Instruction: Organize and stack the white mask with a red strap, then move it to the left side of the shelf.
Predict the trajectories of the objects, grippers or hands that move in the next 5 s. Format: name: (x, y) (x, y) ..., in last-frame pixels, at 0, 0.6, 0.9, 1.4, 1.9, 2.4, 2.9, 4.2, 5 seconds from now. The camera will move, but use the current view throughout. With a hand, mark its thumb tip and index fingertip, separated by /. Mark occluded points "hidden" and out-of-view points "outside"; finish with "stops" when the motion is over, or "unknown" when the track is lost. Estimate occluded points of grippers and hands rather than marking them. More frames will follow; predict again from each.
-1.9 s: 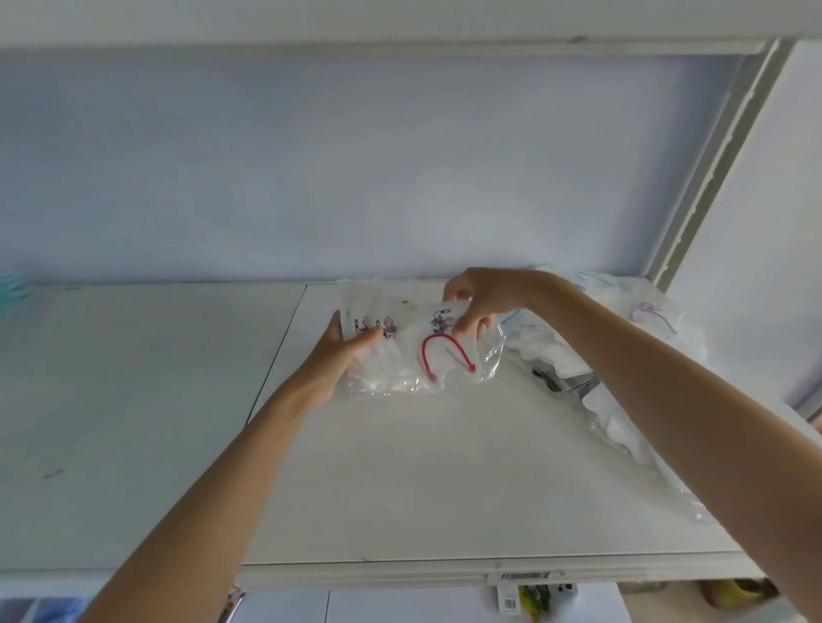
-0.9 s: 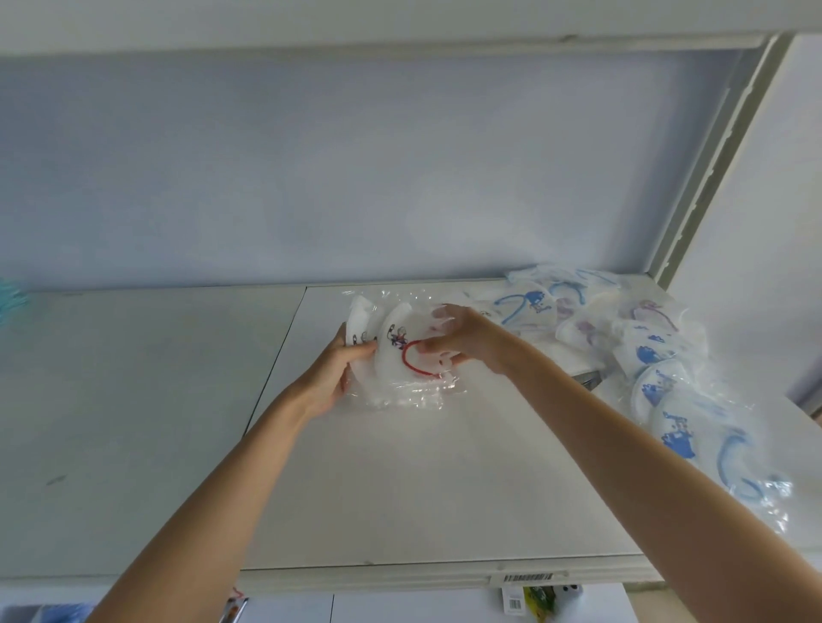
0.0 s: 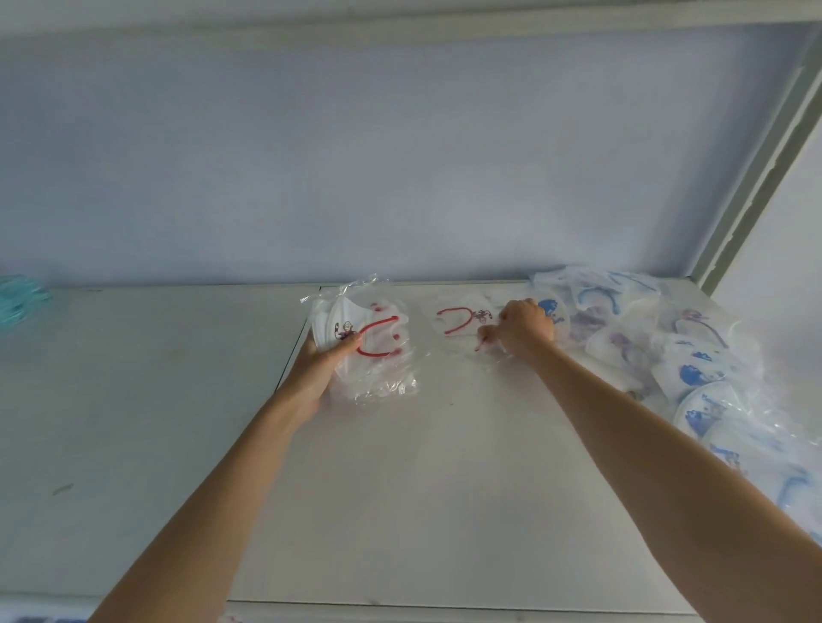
stack of bagged white masks with red straps: (365, 342) (379, 345) (380, 349) (389, 344) (401, 356) (396, 357) (353, 340) (347, 339) (346, 351)
bagged white mask with red strap: (465, 319) (452, 275) (433, 311) (465, 352) (444, 351) (414, 356) hidden hidden hidden
bagged white mask with red strap: (485, 346) (485, 346) hidden hidden hidden hidden (471, 331) (451, 356) (469, 310)
left hand: (363, 335)/(362, 322) (379, 336)/(373, 321) (383, 336)/(380, 325) (386, 332)/(380, 323) (412, 353)/(393, 328) (378, 331)/(407, 342) (354, 332)/(352, 323) (348, 331)/(345, 317) (350, 343)/(342, 327)
right hand: (476, 333)/(504, 327) (475, 304)/(484, 302) (467, 320)/(484, 308) (481, 327)/(480, 302) (443, 295)/(468, 258) (409, 334)/(447, 319) (453, 340)/(483, 322) (473, 365)/(477, 368) (482, 326)/(505, 300)

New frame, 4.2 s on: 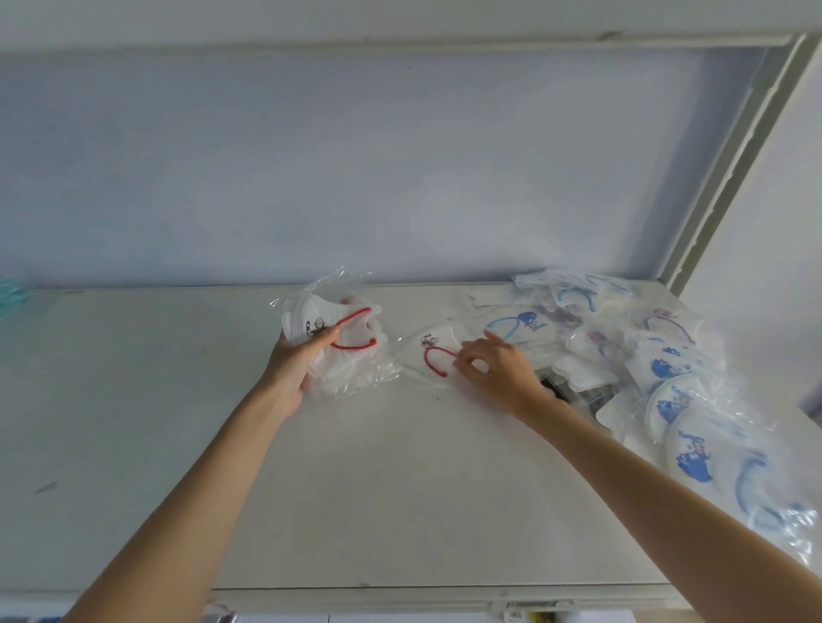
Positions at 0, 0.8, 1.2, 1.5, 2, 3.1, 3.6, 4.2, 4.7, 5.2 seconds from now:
stack of bagged white masks with red straps: (337, 337) (335, 350) (361, 352) (384, 364) (417, 368) (432, 333) (434, 338) (429, 348) (424, 340) (427, 342)
bagged white mask with red strap: (437, 353) (454, 307) (425, 339) (419, 351) (421, 361) hidden hidden hidden hidden hidden
left hand: (338, 329)/(334, 316) (339, 340)/(332, 325) (366, 339)/(369, 333) (391, 359)/(387, 345) (406, 362)/(416, 368) (423, 351)/(403, 322) (418, 348)/(407, 327) (418, 367)/(406, 341) (419, 358)/(396, 337) (413, 356)/(392, 345)
right hand: (458, 362)/(462, 365) (467, 323)/(488, 299) (446, 356)/(458, 320) (435, 357)/(449, 318) (414, 366)/(419, 350) (435, 362)/(445, 330) (433, 356)/(456, 327) (421, 377)/(453, 342) (420, 379)/(452, 333) (421, 371)/(447, 331)

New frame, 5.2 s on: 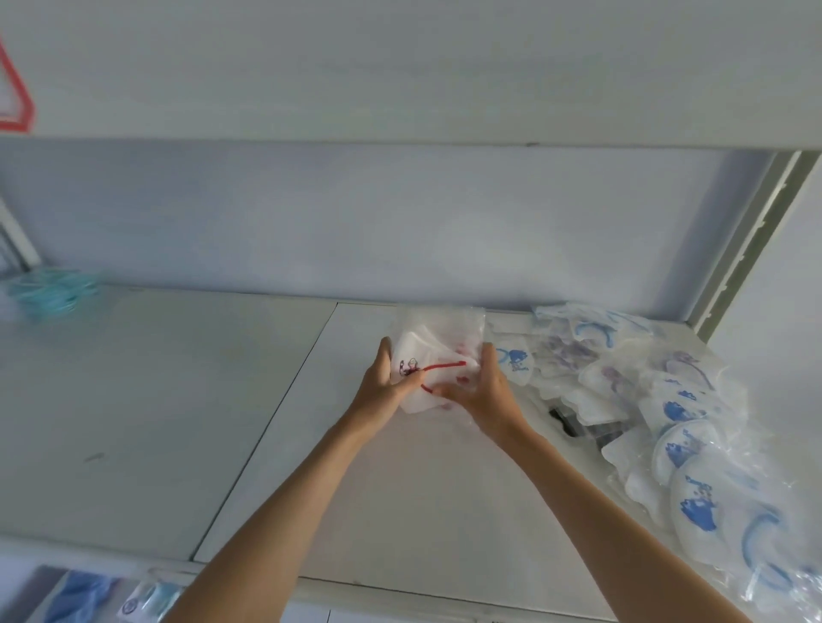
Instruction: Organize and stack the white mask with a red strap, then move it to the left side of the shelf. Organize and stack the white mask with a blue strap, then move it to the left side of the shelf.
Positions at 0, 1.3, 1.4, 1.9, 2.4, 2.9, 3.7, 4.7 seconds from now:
stack of bagged white masks with red straps: (437, 360) (196, 344) (187, 345) (147, 322) (158, 311) (160, 308) (128, 302) (128, 302)
left hand: (423, 373)/(406, 361) (106, 324)/(123, 336) (107, 328)/(116, 347) (80, 301)/(80, 321) (97, 293)/(91, 310) (98, 288)/(96, 291) (120, 282)/(131, 290) (326, 325)/(326, 335)
right hand: (430, 388)/(458, 353) (164, 327)/(179, 338) (151, 327)/(167, 341) (96, 325)/(106, 319) (103, 322)/(124, 309) (106, 314)/(136, 304) (161, 305)/(192, 300) (403, 351)/(426, 349)

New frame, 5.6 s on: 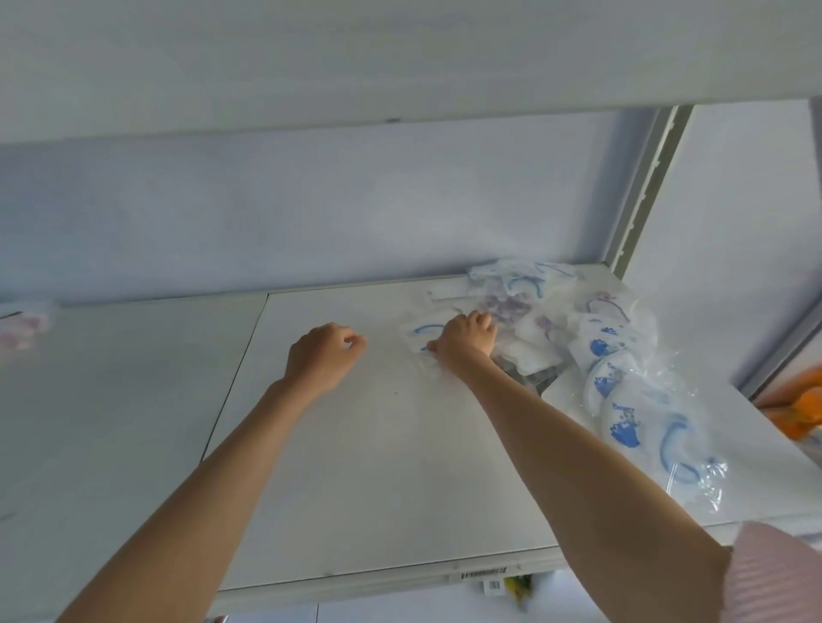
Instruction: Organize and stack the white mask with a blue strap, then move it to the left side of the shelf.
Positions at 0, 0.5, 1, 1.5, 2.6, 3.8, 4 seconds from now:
bagged white mask with blue strap: (434, 331) (417, 326) (427, 322) (460, 342) (455, 344) (411, 332) (414, 332)
bagged white mask with blue strap: (652, 434) (652, 434) (652, 434) (648, 436) (523, 345) (488, 309) (489, 307)
left hand: (357, 334)/(347, 351) (382, 326)/(382, 333) (405, 324)/(406, 328) (439, 337)/(441, 342) (435, 326)/(445, 330) (381, 331)/(390, 328) (391, 346)/(394, 329)
right hand: (430, 339)/(464, 319) (406, 339)/(425, 327) (584, 314)/(604, 310) (603, 399)/(645, 361) (517, 295)/(519, 292) (493, 312)/(502, 318) (494, 308)/(499, 312)

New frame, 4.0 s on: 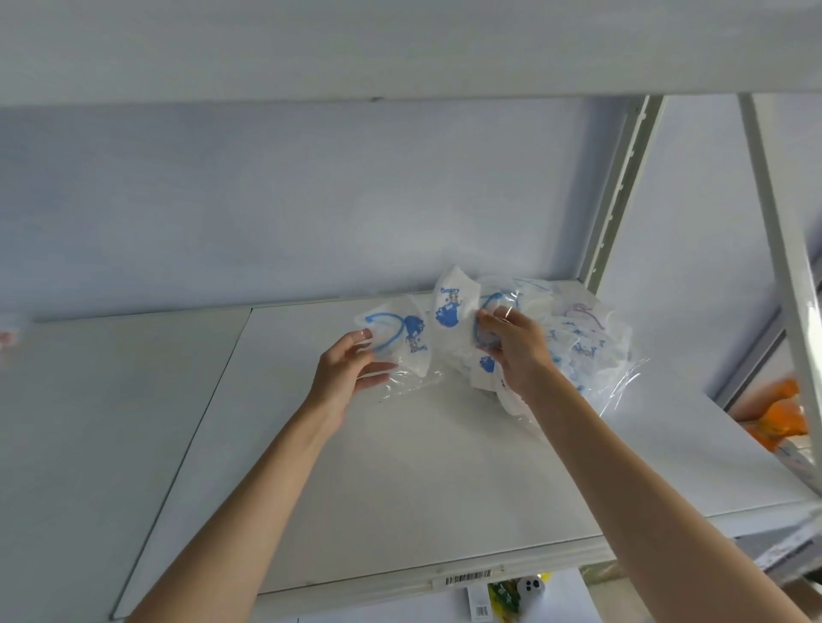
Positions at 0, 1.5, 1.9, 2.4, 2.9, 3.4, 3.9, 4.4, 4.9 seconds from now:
bagged white mask with blue strap: (397, 338) (377, 352) hidden hidden hidden hidden hidden hidden hidden
bagged white mask with blue strap: (469, 312) (424, 348) (419, 350) hidden hidden hidden hidden hidden hidden
stack of bagged white masks with blue straps: hidden hidden (410, 351) (401, 353) (410, 353) (397, 352) (404, 357) (391, 360) (401, 363)
bagged white mask with blue strap: (552, 385) (552, 385) (552, 385) (546, 393) (539, 340) (427, 355) (412, 358) hidden hidden
bagged white mask with blue strap: hidden hidden hidden hidden (530, 382) (530, 382) (530, 382) (526, 387) (493, 331)
left hand: (375, 354)/(377, 338) (363, 327)/(383, 329) (400, 335)/(401, 334) (386, 345)/(376, 327) (396, 345)/(384, 323) (386, 334)/(386, 325) (387, 340)/(382, 334) (376, 348)/(366, 334) (385, 351)/(374, 336)
right hand: (474, 316)/(479, 320) (435, 335)/(446, 340) (427, 333)/(453, 325) (525, 380)/(572, 366) (541, 330)/(564, 314) (425, 342)/(453, 344) (427, 353)/(429, 349) (520, 379)/(559, 365) (505, 323)/(534, 290)

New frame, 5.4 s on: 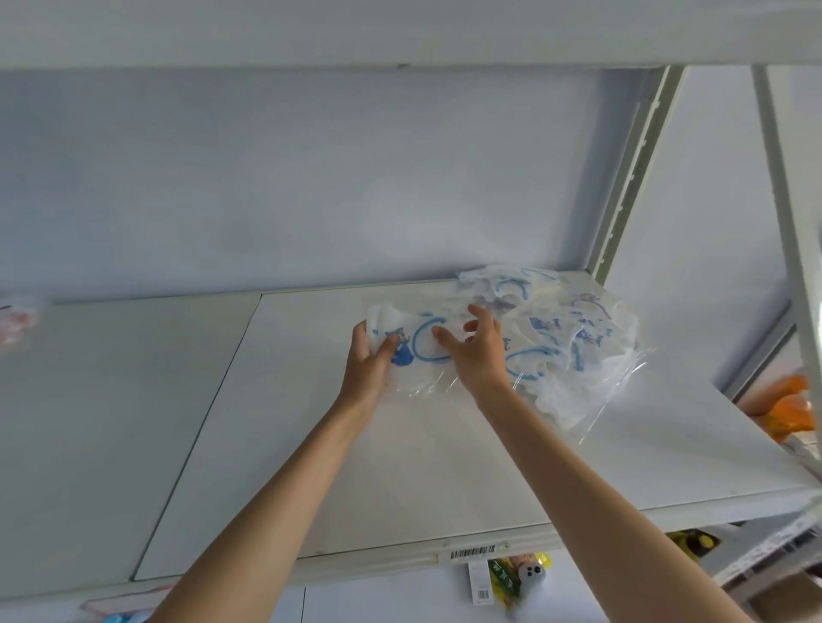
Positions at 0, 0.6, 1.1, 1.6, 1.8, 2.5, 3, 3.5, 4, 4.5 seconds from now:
stack of bagged white masks with blue straps: (401, 347) (412, 345) (407, 344) (409, 342) (408, 337) (419, 349) (405, 344) (411, 340) (432, 348) (424, 344)
bagged white mask with blue strap: (524, 360) (512, 362) (514, 361) (480, 315) (452, 341) (428, 341) hidden hidden hidden hidden
bagged white mask with blue strap: hidden hidden hidden (524, 358) (524, 358) (524, 358) (530, 349) (451, 350) (448, 346) hidden
left hand: (397, 332)/(388, 325) (395, 333)/(385, 322) (391, 333)/(381, 323) (402, 328)/(383, 316) (401, 316)/(397, 312) (412, 342)/(393, 314) (396, 338)/(377, 312) (410, 325)/(392, 306) (424, 335)/(406, 307) (413, 333)/(392, 305)
right hand: (437, 325)/(467, 303) (505, 358)/(541, 347) (549, 340)/(544, 311) (509, 294)/(515, 260) (480, 314)/(484, 287) (441, 325)/(449, 343) (524, 340)/(553, 319) (431, 347)/(449, 310) (468, 316)/(470, 304) (550, 336)/(580, 330)

